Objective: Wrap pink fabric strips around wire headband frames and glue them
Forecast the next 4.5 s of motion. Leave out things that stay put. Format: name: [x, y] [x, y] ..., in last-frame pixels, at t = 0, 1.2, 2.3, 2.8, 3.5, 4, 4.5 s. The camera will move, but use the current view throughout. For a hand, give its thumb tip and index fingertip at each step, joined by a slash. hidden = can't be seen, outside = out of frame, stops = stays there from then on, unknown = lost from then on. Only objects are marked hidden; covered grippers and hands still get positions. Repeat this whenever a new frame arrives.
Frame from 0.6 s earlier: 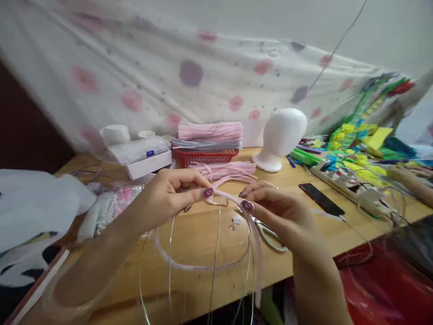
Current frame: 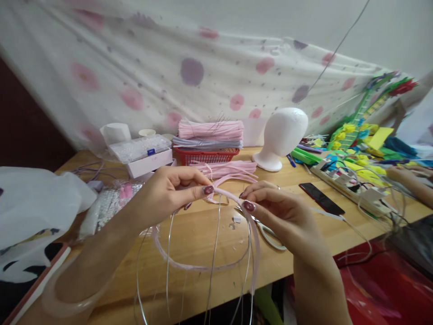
wire headband frame with pink fabric strip: [203, 239] [206, 230] [243, 194] [243, 226] [230, 184] [238, 170] [236, 167]
left hand: [213, 190]/[212, 197] [214, 182]/[212, 191] [203, 182]/[210, 177] [216, 207]/[218, 218] [224, 206]/[229, 216] [232, 211]/[235, 214] [226, 214]/[249, 216]
right hand: [244, 205]/[245, 210] [255, 206]/[255, 210] [249, 228]/[241, 223] [272, 221]/[259, 221] [269, 185]/[259, 211] [273, 182]/[268, 206] [277, 183]/[271, 207]

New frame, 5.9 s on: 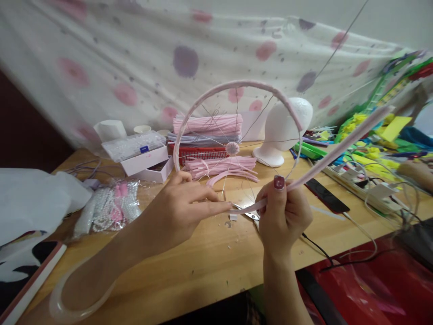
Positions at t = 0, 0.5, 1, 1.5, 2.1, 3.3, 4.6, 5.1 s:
wire headband frame with pink fabric strip: [237, 149] [228, 160] [219, 172] [227, 177] [232, 182] [208, 210] [220, 235] [188, 218]
left hand: [209, 199]/[231, 207] [224, 208]/[228, 215] [223, 210]/[220, 216] [230, 209]/[223, 218] [174, 227]/[166, 254] [230, 239]/[228, 239] [206, 213]/[211, 216] [179, 207]/[184, 208]
right hand: [276, 179]/[262, 205] [262, 179]/[254, 204] [249, 181]/[247, 203] [258, 184]/[253, 206] [267, 191]/[262, 212] [238, 212]/[242, 237] [225, 198]/[232, 203] unknown

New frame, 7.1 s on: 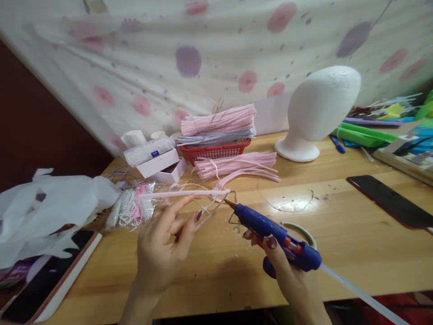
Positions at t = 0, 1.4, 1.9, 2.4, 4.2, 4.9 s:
wire headband frame with pink fabric strip: [193, 208] [201, 205] [202, 205] [201, 206] [199, 207] [196, 206]
left hand: [193, 214]/[193, 198] [201, 214]/[206, 192] [201, 214]/[206, 191] [199, 215]/[206, 195] [197, 217]/[204, 195] [193, 215]/[199, 194]
right hand: [262, 231]/[250, 242] [261, 223]/[252, 230] [259, 223]/[249, 229] unknown

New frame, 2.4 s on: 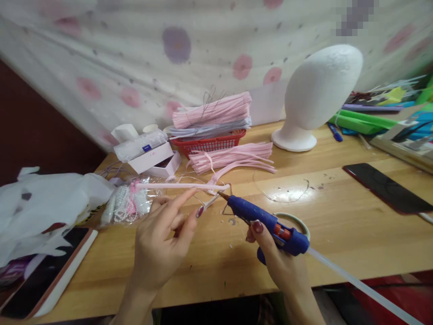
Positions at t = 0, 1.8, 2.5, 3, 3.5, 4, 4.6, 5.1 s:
wire headband frame with pink fabric strip: [191, 200] [190, 201] [187, 201] [181, 213] [188, 241] [198, 258] [198, 247] [198, 243]
blue hot glue gun: hidden [271, 228] [265, 226] [365, 216] [352, 216] stops
left hand: [190, 209]/[196, 188] [188, 211]/[194, 189] [184, 209]/[190, 188] [178, 213]/[181, 195] [176, 223]/[180, 208] [169, 229]/[171, 230] [170, 222]/[171, 226] [171, 219]/[172, 224]

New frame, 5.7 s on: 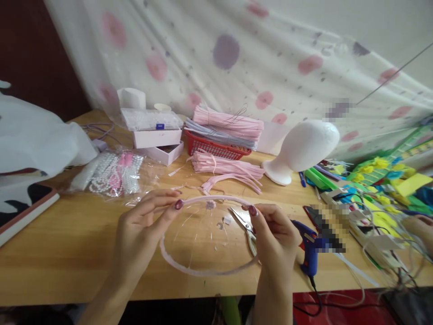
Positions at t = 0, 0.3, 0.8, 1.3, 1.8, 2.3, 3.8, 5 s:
wire headband frame with pink fabric strip: [211, 233] [211, 230] [211, 248] [212, 258] [229, 217] [219, 210] [221, 228] [151, 246]
left hand: [178, 203]/[176, 205] [165, 194]/[169, 182] [192, 193]/[199, 193] [198, 230]/[198, 231] [178, 218]/[188, 223] [188, 220]/[188, 220] [179, 226]/[181, 222] [146, 227]/[142, 231]
right hand: [250, 206]/[247, 214] [249, 202]/[247, 212] [263, 193]/[247, 191] [234, 205]/[233, 206] [234, 206]/[232, 211] [225, 208]/[223, 217] [223, 219]/[220, 224] [222, 231]/[219, 232]

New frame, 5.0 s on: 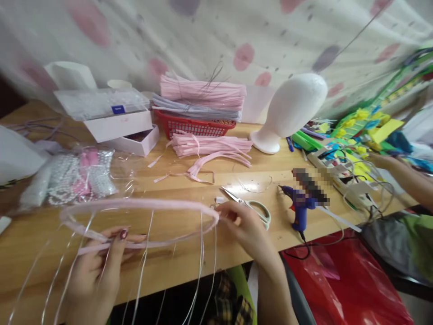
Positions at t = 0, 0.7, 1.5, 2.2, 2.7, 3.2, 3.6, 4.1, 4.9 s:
wire headband frame with pink fabric strip: [139, 248] [183, 201] [204, 209] [210, 212] [209, 213] [213, 213] [214, 216] [214, 218] [214, 223]
left hand: [129, 230]/[128, 234] [139, 220]/[142, 220] [163, 255]/[168, 247] [167, 257]/[173, 252] [167, 257]/[172, 253] [170, 256]/[176, 254] [168, 256]/[176, 254] [167, 258]/[175, 257] [169, 256]/[174, 253]
right hand: [215, 214]/[212, 215] [226, 216]/[233, 222] [198, 243]/[201, 241] [193, 244]/[196, 243] [196, 243]/[197, 241] [199, 244]/[195, 243] [199, 246]/[192, 246] stops

